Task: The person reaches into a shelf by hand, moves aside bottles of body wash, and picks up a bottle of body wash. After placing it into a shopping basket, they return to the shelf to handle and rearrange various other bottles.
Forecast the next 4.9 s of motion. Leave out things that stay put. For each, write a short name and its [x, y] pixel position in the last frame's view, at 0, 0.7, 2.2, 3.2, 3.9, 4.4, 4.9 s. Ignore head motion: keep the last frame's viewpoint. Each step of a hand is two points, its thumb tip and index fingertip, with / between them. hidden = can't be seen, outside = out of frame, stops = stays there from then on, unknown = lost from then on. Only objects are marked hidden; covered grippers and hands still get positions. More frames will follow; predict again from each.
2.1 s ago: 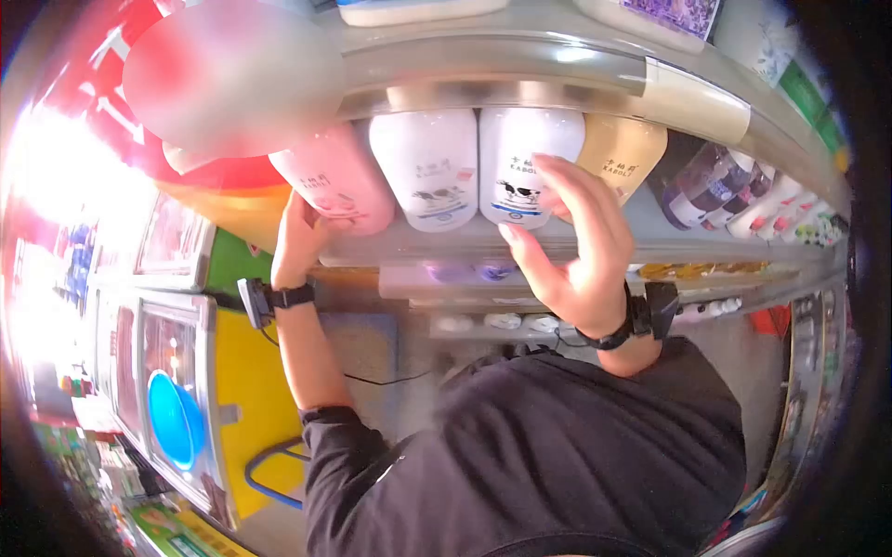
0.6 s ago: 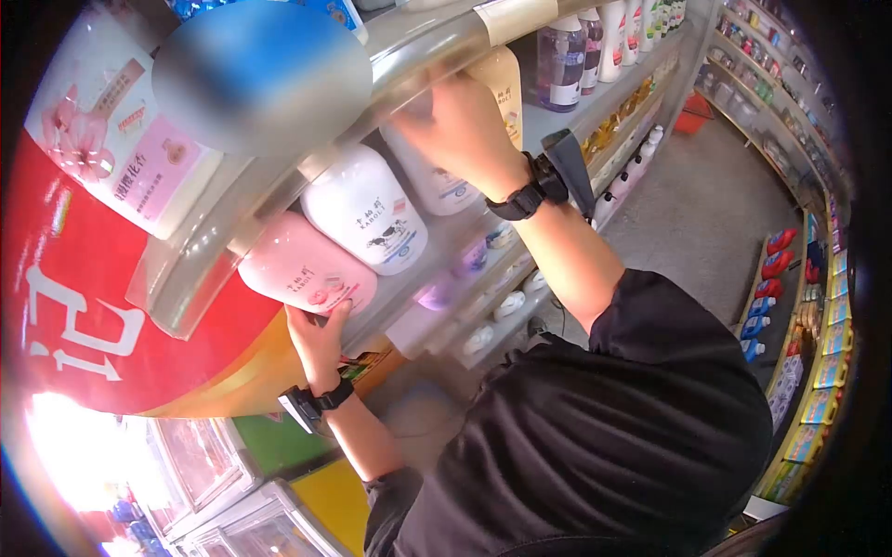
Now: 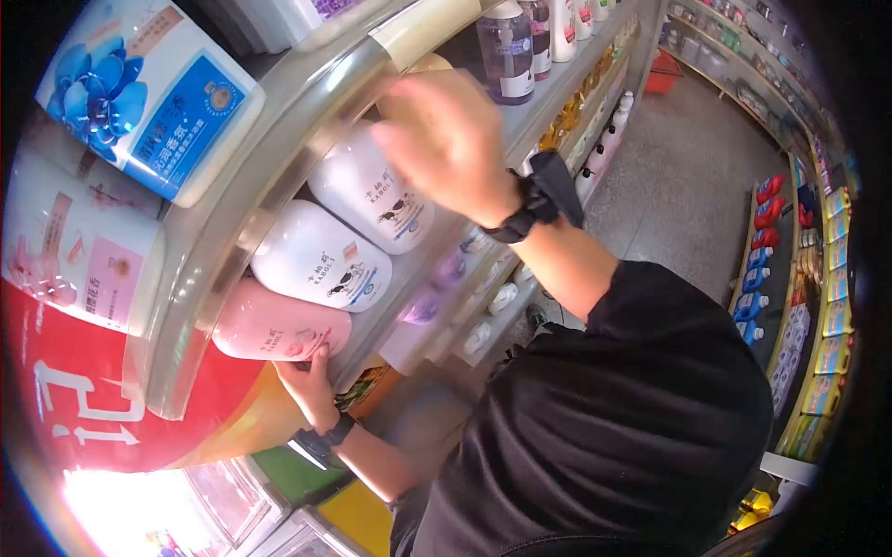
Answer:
pale yellow pump bottle: [429, 70] [431, 127] hidden hidden hidden hidden hidden
left hand: [318, 343]/[291, 331] [318, 346]/[294, 337] [756, 27]/[758, 24] [723, 29]/[722, 32] [691, 32]/[693, 37] [650, 56]/[647, 60] [634, 86]/[635, 92]
right hand: [375, 139]/[396, 79] [415, 102]/[407, 85] [740, 119]/[738, 117] [727, 42]/[725, 42] [693, 34]/[692, 36] [657, 58]/[659, 63] [648, 77]/[650, 86]

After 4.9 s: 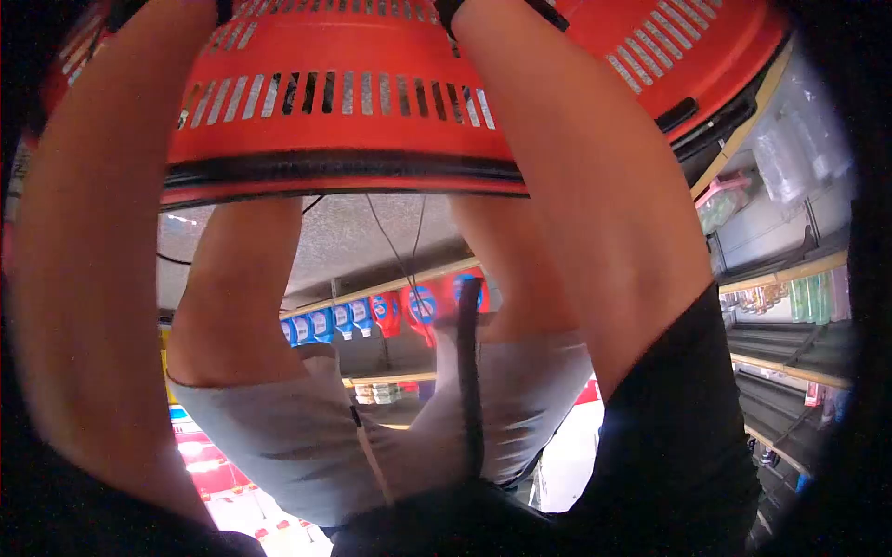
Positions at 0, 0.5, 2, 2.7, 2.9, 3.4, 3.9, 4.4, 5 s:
clear purple pump bottle: outside [384, 85] [315, 518] [242, 502] [231, 496] [197, 490] [170, 487] [152, 490] [145, 488]
left hand: outside [136, 84]/[191, 104] [301, 519]/[292, 516] [252, 506]/[237, 494] [239, 498]/[225, 487] [203, 486]/[200, 488] [174, 478]/[172, 483] [156, 483]/[152, 487] [147, 481]/[145, 484]
right hand: outside [604, 4]/outside [317, 522]/[314, 506] [244, 510]/[234, 498] [235, 504]/[224, 493] [197, 495]/[195, 486] [177, 487]/[169, 488] [155, 490]/[149, 491] [149, 487]/[144, 491]

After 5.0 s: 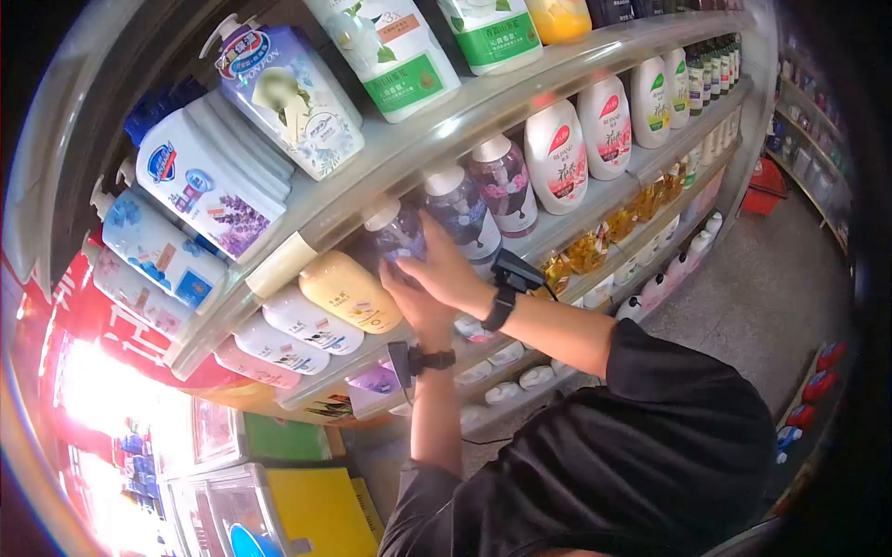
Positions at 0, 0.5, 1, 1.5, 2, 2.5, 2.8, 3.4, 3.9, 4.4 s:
clear purple pump bottle: [400, 240] [416, 243] [420, 244] stops
left hand: [444, 266]/[381, 259] [447, 268]/[387, 257] [452, 279]/[392, 260] [477, 322]/[430, 301] [592, 415]/[578, 399] [562, 463]/[555, 451] [554, 449]/[555, 432] [653, 252]/[642, 222] [571, 201]/[535, 197] [572, 192]/[539, 186]
right hand: [403, 258]/[423, 209] [426, 301]/[435, 245] [460, 334]/[452, 301] [582, 357]/[579, 350] [651, 368]/[645, 367] [577, 414]/[574, 412] [582, 429]/[582, 423] [685, 376]/[680, 380] [687, 157]/[679, 138] [616, 131]/[617, 97]

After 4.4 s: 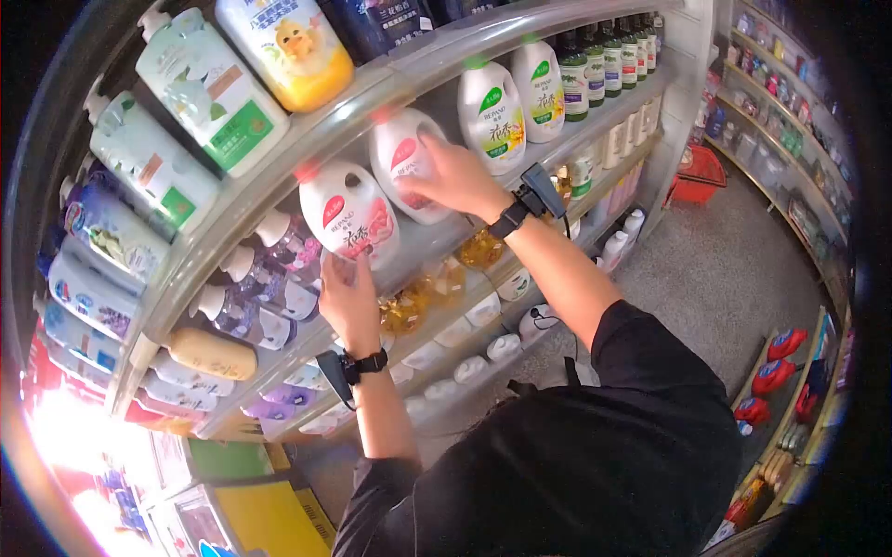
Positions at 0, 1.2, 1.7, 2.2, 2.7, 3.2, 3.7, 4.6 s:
white bottle with red pump and pink flower label: [414, 164] [421, 154] [410, 140] [417, 159] [408, 163] [416, 185] [418, 172] [455, 191]
left hand: [362, 258]/[334, 253] [374, 261]/[335, 252] [430, 115]/[378, 98] [387, 98]/[379, 102] [393, 106]/[368, 104] [334, 156]/[339, 137] [358, 125]/[356, 125] [385, 143]/[392, 140]
right hand: [403, 186]/[421, 136] [415, 175]/[427, 128] [410, 170]/[421, 140] [423, 171]/[426, 146] [420, 155]/[428, 141] [442, 160]/[449, 163] [421, 163]/[424, 143] [441, 147]/[449, 144]

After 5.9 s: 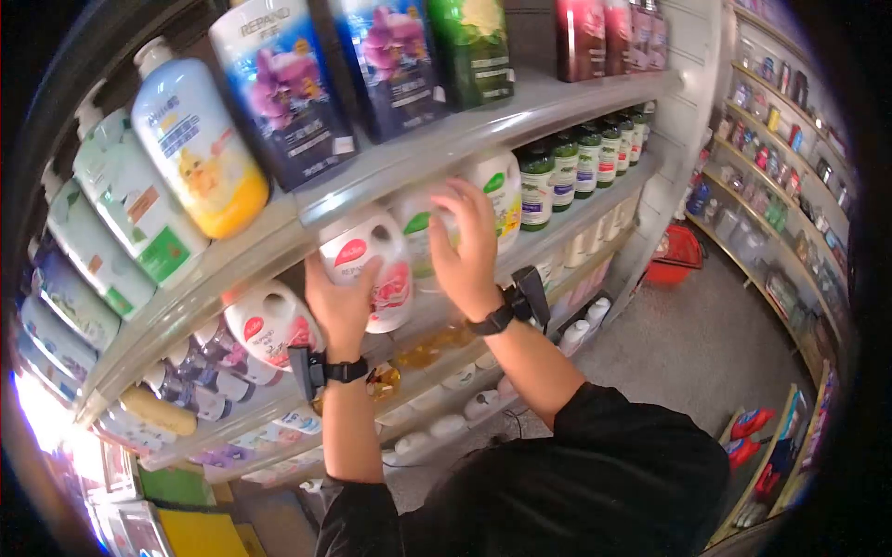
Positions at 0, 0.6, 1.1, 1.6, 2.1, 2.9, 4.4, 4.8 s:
left hand: [373, 260]/[318, 234] [374, 257]/[334, 234] [377, 257]/[332, 229] [381, 251]/[334, 228] [376, 253]/[341, 236] [373, 259]/[326, 233] [352, 220]/[346, 212] [346, 224]/[341, 218]
right hand: [435, 221]/[435, 198] [447, 202]/[442, 179] [460, 202]/[457, 178] [447, 212]/[447, 185] [388, 307]/[388, 268] [381, 286]/[398, 245] [371, 285]/[387, 242] [364, 274]/[370, 265]

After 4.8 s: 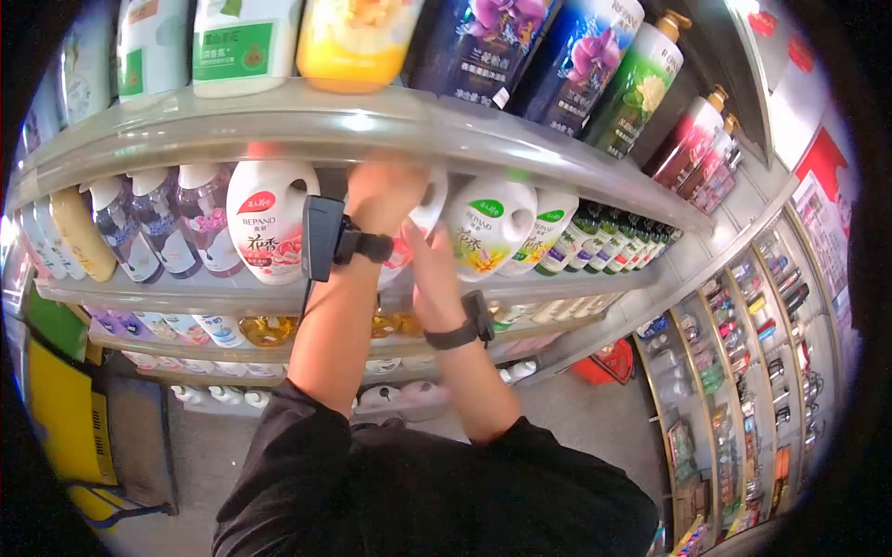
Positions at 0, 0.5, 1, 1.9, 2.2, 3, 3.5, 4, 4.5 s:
white bottle with red pump and pink flower label: [411, 216] [408, 217] [399, 252] [385, 229] [379, 216] [387, 207] [377, 212] [385, 216] [420, 224]
white bottle with green pump and yellow flower label: [491, 227] [491, 227] [491, 227] [491, 227] [491, 227] [488, 224] [460, 222] [450, 217] [472, 223]
left hand: [422, 164]/[415, 156] [432, 159]/[418, 147] [426, 169]/[413, 166] [377, 151]/[374, 137] [378, 156]/[379, 143] [400, 196]/[362, 144] [393, 181]/[364, 136] [394, 180]/[361, 131] [430, 346]/[445, 318]
right hand: [406, 222]/[410, 217] [401, 217]/[413, 201] [403, 241]/[456, 200] [395, 203]/[429, 166] [387, 208]/[420, 171] [521, 213]/[543, 192] [504, 200]/[507, 180] [491, 195]/[498, 168] [563, 248]/[585, 229]

